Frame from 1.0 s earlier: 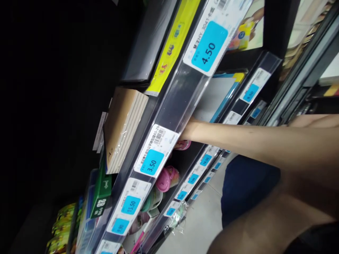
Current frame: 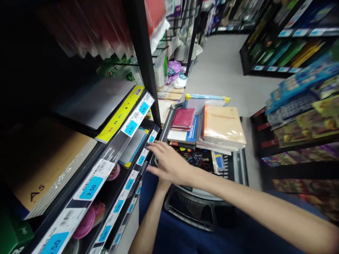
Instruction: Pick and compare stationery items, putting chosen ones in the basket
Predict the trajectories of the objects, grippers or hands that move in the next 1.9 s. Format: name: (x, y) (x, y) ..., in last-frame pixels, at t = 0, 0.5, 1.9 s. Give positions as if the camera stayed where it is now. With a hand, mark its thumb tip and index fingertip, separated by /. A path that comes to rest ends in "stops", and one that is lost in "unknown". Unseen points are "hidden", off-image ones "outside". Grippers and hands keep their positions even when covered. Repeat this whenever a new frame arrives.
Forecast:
left hand: (175, 158)/(179, 157) (174, 155)/(177, 150) (203, 130)/(202, 126)
right hand: (147, 169)/(145, 149) (222, 153)/(220, 150) (227, 137)/(229, 136)

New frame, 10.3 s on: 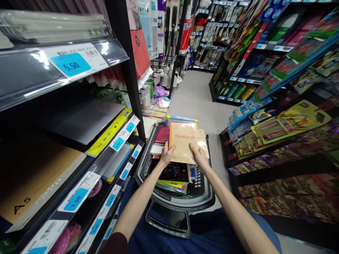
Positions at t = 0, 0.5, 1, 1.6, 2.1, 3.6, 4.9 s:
left hand: (175, 145)/(174, 140) (175, 146)/(174, 141) (175, 146)/(174, 142) (175, 146)/(174, 141) (176, 147)/(175, 143) (176, 147)/(175, 142) (182, 151)/(173, 143)

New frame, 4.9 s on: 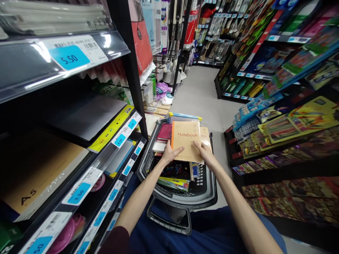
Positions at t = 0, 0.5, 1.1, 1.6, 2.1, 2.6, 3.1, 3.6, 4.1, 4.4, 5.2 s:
left hand: (184, 149)/(176, 140) (185, 149)/(176, 140) (185, 149)/(177, 140) (184, 149)/(176, 140) (178, 143)/(177, 140) stops
right hand: (194, 143)/(194, 142) (197, 188)/(194, 178) (197, 141)/(201, 135) (193, 142)/(197, 139) stops

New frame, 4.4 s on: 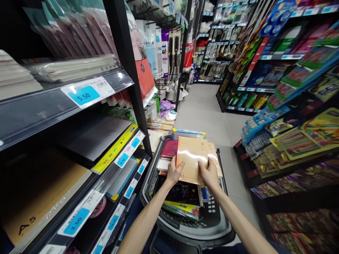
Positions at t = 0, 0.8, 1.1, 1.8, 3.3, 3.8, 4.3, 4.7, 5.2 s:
tan A5 notebook pack with orange spine: (192, 160) (193, 160) (193, 160) (193, 160) (193, 160) (199, 164) (216, 175) (232, 186) (231, 187)
right hand: (199, 160)/(202, 155) (200, 161)/(203, 155) (200, 160)/(203, 154) (200, 161)/(204, 156) (200, 161)/(205, 155) (215, 156)/(210, 160) unknown

